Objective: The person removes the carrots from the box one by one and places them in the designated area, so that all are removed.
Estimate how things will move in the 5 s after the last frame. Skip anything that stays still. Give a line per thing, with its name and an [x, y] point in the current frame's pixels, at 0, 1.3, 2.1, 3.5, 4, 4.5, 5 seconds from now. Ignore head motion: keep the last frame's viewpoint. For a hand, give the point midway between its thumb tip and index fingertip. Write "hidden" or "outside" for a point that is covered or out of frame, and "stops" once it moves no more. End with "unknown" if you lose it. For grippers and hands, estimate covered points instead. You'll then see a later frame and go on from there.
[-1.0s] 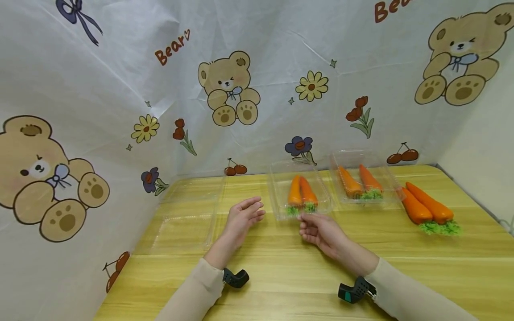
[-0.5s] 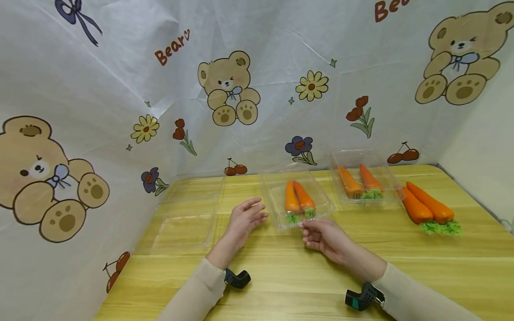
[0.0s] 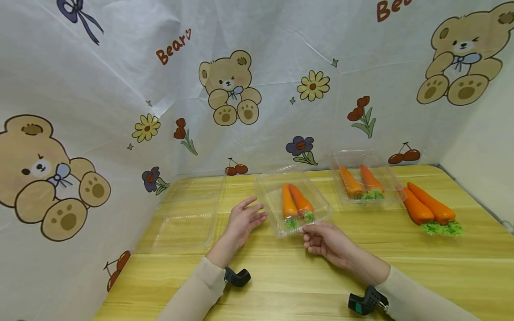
dark orange toy carrot: [301, 202] [296, 203] [295, 199] [293, 198] [288, 200] [285, 202] [285, 204]
light orange toy carrot: [288, 202] [285, 208] [287, 206] [287, 207] [286, 210] [284, 211] [284, 214]
left hand: [262, 201] [256, 203] [261, 206] [252, 202] [251, 207] stops
right hand: [306, 231] [313, 230] [319, 225] [328, 219] [329, 216] [331, 212] [331, 228]

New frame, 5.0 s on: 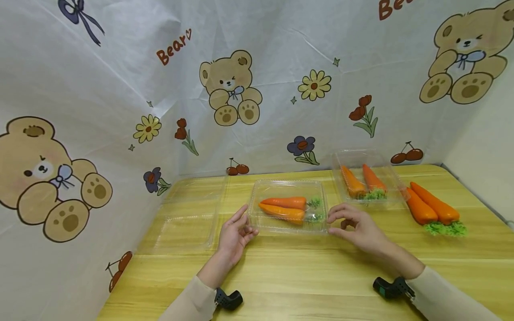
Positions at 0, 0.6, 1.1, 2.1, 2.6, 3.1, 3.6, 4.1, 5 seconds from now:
clear plastic clamshell box: [288, 207] [288, 208] [287, 208] [287, 208] [287, 208] [289, 207] [288, 206] [288, 203] [289, 196]
right hand: [333, 229] [332, 238] [331, 236] [330, 231] [333, 230] [334, 223] [333, 211] [333, 185] [329, 152]

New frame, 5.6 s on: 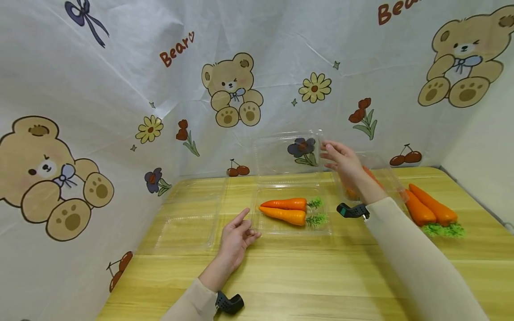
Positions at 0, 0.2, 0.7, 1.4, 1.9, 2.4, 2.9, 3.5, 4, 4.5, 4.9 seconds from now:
right hand: [329, 143] [328, 146] [324, 154] [322, 159] [318, 156] [301, 165] [292, 183] [288, 195] [286, 203] [287, 208] [287, 209]

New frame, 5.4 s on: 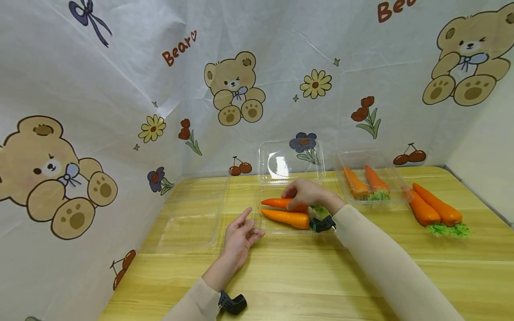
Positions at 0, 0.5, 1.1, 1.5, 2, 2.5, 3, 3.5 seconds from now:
dark orange toy carrot: [289, 204] [291, 199] [301, 189] [309, 186] [331, 182] [356, 177] [377, 178] [399, 179]
right hand: [288, 206] [289, 199] [299, 188] [308, 184] [329, 179] [355, 173] [375, 173] [397, 172]

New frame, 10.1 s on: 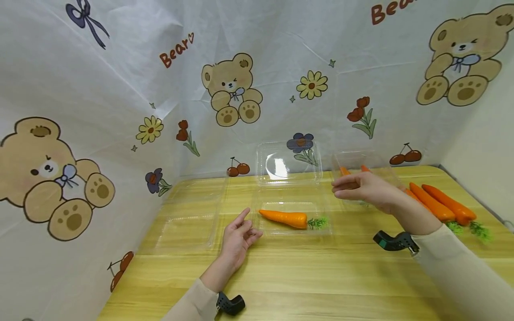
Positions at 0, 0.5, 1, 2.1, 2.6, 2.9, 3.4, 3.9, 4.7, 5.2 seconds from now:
light orange toy carrot: [287, 218] [287, 218] [287, 218] [287, 218] [287, 218] [287, 218] [288, 218] [289, 217] [290, 213] [291, 208]
right hand: [337, 190] [323, 193] [311, 195] [289, 203] [286, 208] [286, 213] [288, 218] [289, 218] [289, 216] [288, 210]

